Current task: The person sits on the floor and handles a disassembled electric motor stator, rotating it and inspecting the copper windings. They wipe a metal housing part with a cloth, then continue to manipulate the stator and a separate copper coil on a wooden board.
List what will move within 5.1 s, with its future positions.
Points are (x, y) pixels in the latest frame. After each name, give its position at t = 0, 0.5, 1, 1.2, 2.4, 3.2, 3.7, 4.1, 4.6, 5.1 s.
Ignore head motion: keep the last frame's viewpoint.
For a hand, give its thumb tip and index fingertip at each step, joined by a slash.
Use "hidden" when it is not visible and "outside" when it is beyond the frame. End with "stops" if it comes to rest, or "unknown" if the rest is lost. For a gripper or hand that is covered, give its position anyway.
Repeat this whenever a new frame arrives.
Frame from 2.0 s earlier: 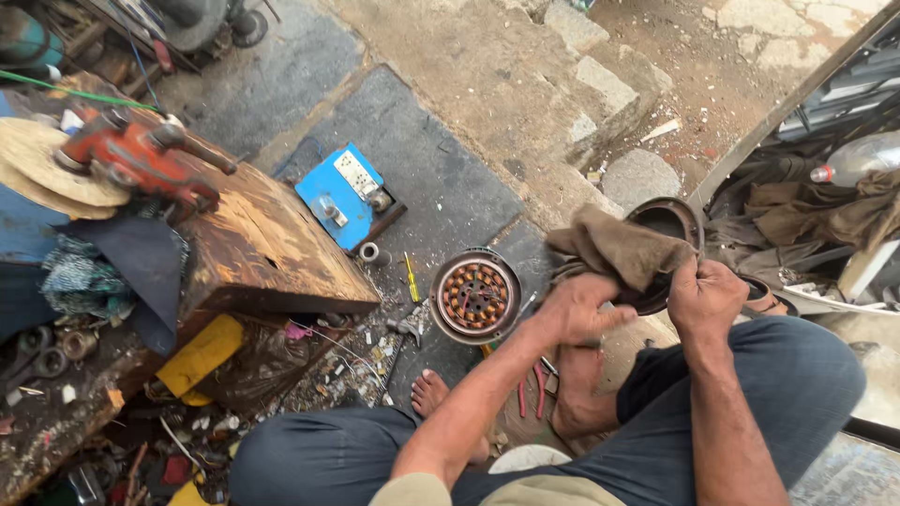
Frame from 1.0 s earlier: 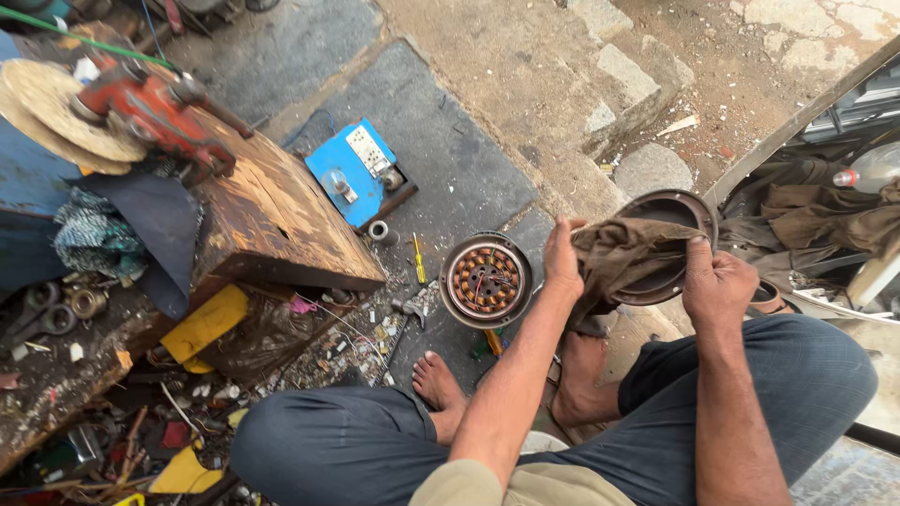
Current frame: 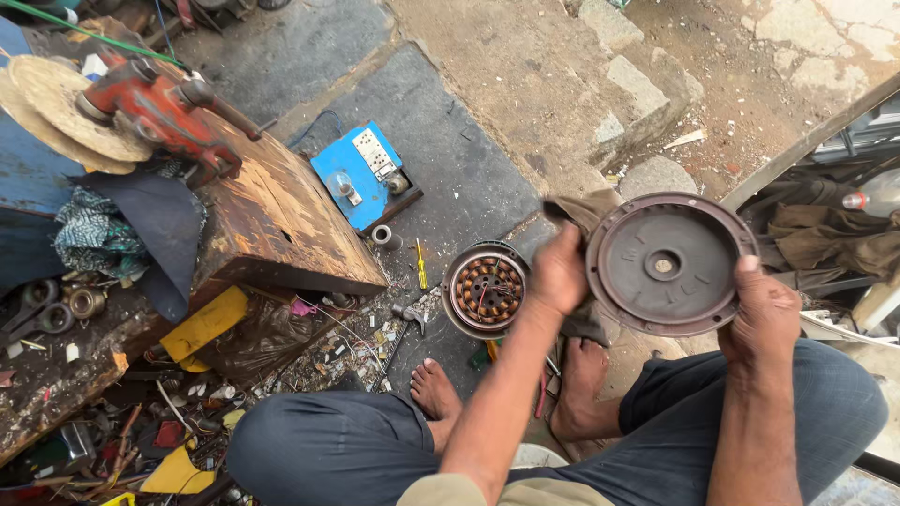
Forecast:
brown cloth rag: (579, 225) (650, 174) (641, 269) (680, 202) (620, 270) (679, 250) (556, 203) (519, 197) (479, 191) (449, 209)
round metal motor housing cover: (668, 263) (698, 251) (751, 264) (673, 275) (703, 262) (694, 323) (735, 296) (732, 299) (699, 294) (658, 287)
left hand: (562, 224)/(591, 210) (622, 209)/(670, 217) (708, 341)/(704, 287) (624, 211)/(702, 220) (770, 345)/(779, 326) (687, 250)/(716, 238) (555, 144)/(559, 136) unknown
right hand: (750, 262)/(728, 276) (757, 246)/(736, 251) (684, 260)/(666, 257) (654, 265)/(640, 261) (701, 273)/(666, 259) (694, 288)/(630, 287) (710, 273)/(644, 272) (725, 283)/(646, 271) (694, 279)/(646, 272) (655, 265)/(629, 279)

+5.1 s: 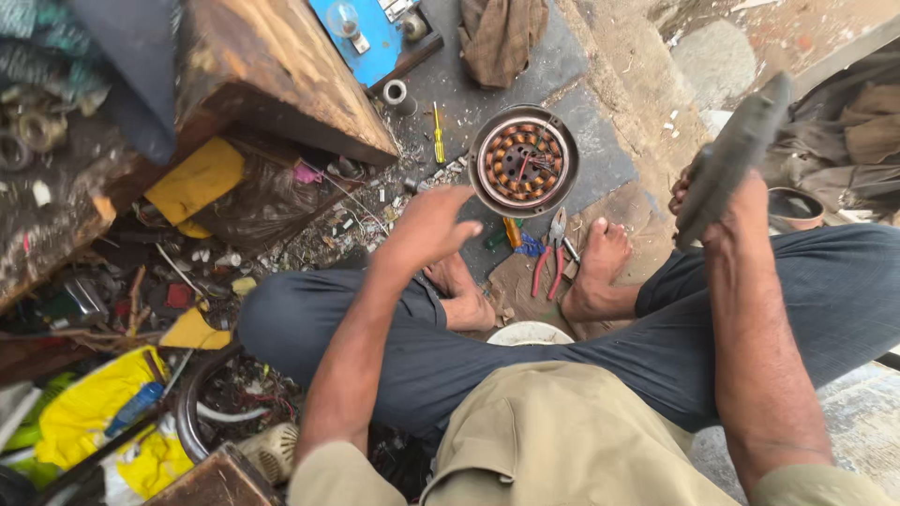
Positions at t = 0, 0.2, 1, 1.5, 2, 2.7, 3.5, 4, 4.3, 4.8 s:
round metal motor housing cover: (731, 160) (688, 136) (663, 136) (646, 147) (542, 154) (536, 137) stops
motor stator with copper windings: (523, 162) (523, 162) (533, 155) (512, 141) (518, 140) (513, 134) stops
left hand: (480, 221)/(478, 174) (524, 181)/(524, 135) (479, 135)/(486, 154) (465, 112)/(467, 142) (463, 117)/(475, 140) (433, 112)/(444, 119) (433, 155)/(432, 150) (423, 128)/(424, 130) (433, 135)/(435, 132) (435, 124)/(433, 113)
right hand: (733, 134)/(691, 152) (731, 122)/(696, 129) (720, 118)/(721, 146) (707, 123)/(703, 155) (597, 117)/(583, 136) (584, 122)/(580, 122) (587, 166)/(599, 119) (599, 137)/(609, 100) stops

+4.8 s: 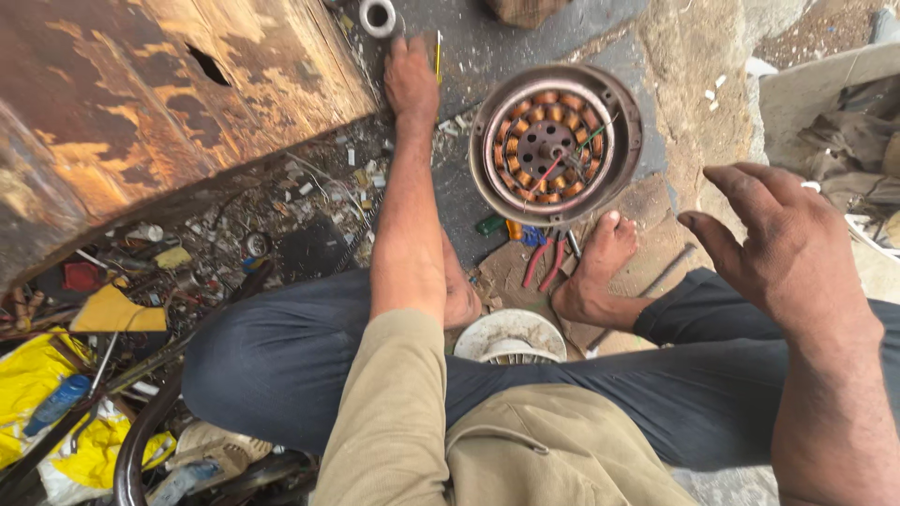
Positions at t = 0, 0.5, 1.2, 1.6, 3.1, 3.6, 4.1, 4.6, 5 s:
orange and green screwdrivers: (505, 228) (505, 228) (505, 228) (505, 228) (505, 228) (505, 228) (515, 209) (552, 221) (574, 196)
left hand: (420, 58)/(418, 40) (410, 57)/(411, 53) (461, 167)/(456, 156) outside unknown
right hand: (685, 220)/(712, 173) (696, 231)/(724, 185) (684, 211)/(721, 171) (707, 201)/(749, 164) (716, 216)/(760, 176) (731, 280)/(751, 227) (702, 259)/(728, 209) (585, 244)/(592, 234) (584, 231)/(588, 230)

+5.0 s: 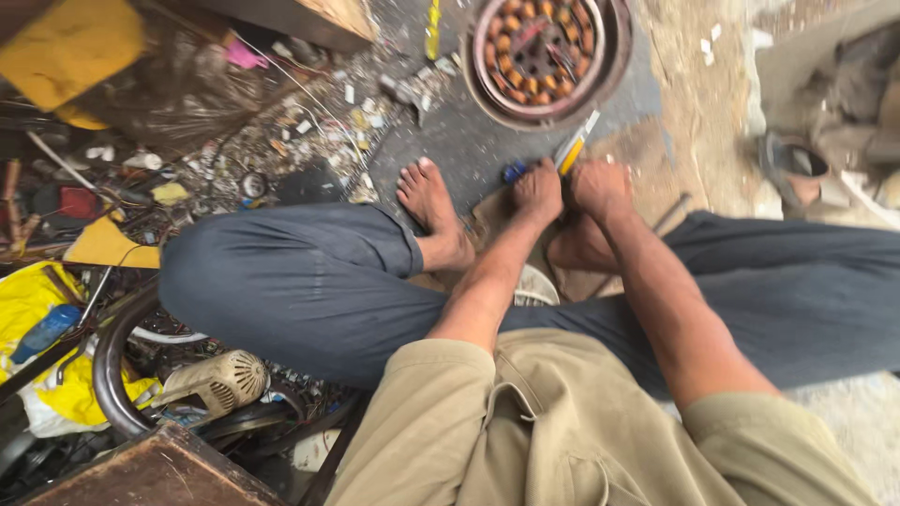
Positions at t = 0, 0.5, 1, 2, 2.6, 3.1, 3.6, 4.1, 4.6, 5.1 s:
orange and green screwdrivers: (568, 155) (529, 170) (365, 75) (372, 93) (358, 99) stops
yellow tester screwdriver: (433, 28) (433, 28) (433, 28) hidden (395, 72) (312, 95) (550, 101) (591, 115) (347, 115) (404, 446)
left hand: (549, 184)/(542, 169) (508, 201)/(504, 185) (347, 117)/(341, 98) (379, 73)/(376, 73) (364, 88)/(354, 72) (260, 113)/(298, 104) (524, 90)/(529, 70) (576, 150)/(579, 116) (303, 151)/(274, 109) outside
right hand: (577, 182)/(581, 183) (557, 166)/(568, 161) (518, 182)/(533, 178) (413, 113)/(414, 115) (389, 182)/(357, 180) (435, 239)/(430, 206) unknown

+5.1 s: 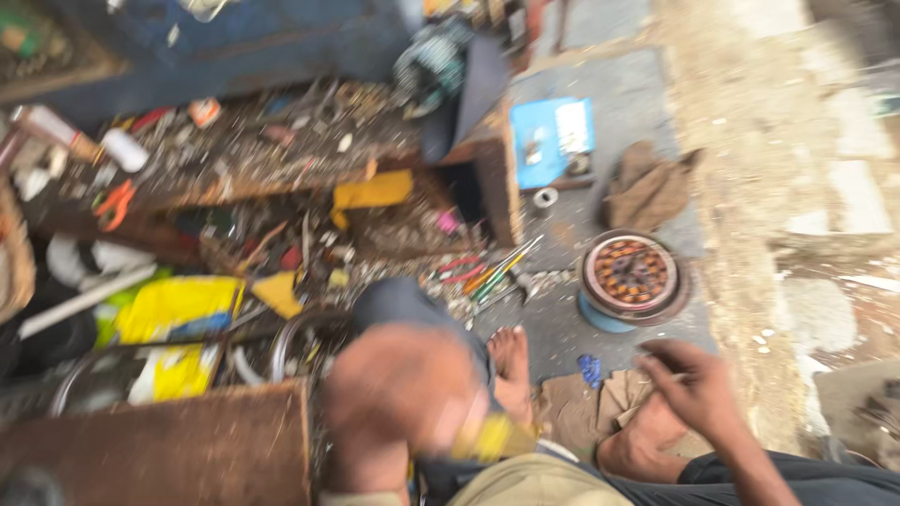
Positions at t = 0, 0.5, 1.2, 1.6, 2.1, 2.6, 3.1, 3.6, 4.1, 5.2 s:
yellow tester screwdriver: (492, 440) hidden hidden hidden hidden hidden (514, 502) stops
left hand: (474, 358)/(479, 336) (483, 478)/(489, 471) (477, 499)/(466, 488) (514, 478)/(510, 467) (481, 404)/(500, 366) (548, 298)/(551, 278) (587, 250)/(576, 239) (612, 266)/(597, 242) (611, 261)/(600, 235) (594, 250)/(597, 241)
right hand: (644, 360)/(646, 346) (577, 494)/(549, 466) (509, 490)/(508, 491) (507, 448)/(493, 433) (530, 410)/(515, 392) (730, 332)/(741, 320) (688, 307)/(697, 292) (684, 289)/(675, 295) (684, 291)/(665, 294) (696, 292)/(677, 299)

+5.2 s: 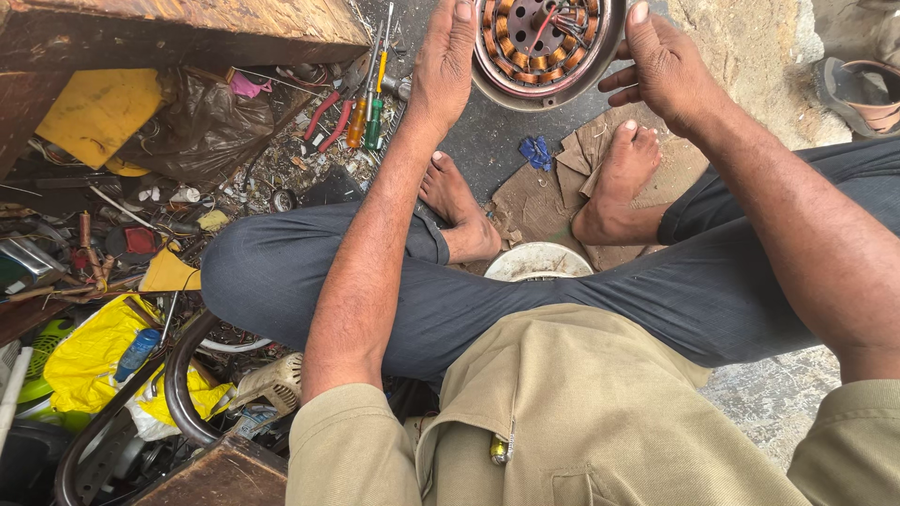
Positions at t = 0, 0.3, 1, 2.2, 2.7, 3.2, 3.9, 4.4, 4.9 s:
round metal motor housing cover: (546, 37) (545, 36) (544, 39) (541, 40) (540, 39) (542, 38) (541, 39) (536, 37) (559, 70)
motor stator with copper windings: (540, 25) (541, 26) (541, 29) (542, 29) (540, 28) (542, 29) (540, 30) (536, 31) (560, 65)
left hand: (464, 22)/outside (461, 22)/outside (459, 23)/(463, 5) (462, 43)/(461, 7) (459, 41)/(455, 3) (462, 48)/(458, 7) (464, 50)/(459, 9) (468, 45)/(452, 6) (496, 75)/(471, 55)
right hand: (638, 20)/(613, 22) (638, 20)/(612, 24) (638, 21)/(616, 15) (635, 23)/(617, 19) (638, 22)/(620, 15) (639, 23)/(617, 19) (636, 25)/(617, 17) (639, 11)/(597, 7) (633, 31)/(584, 43)

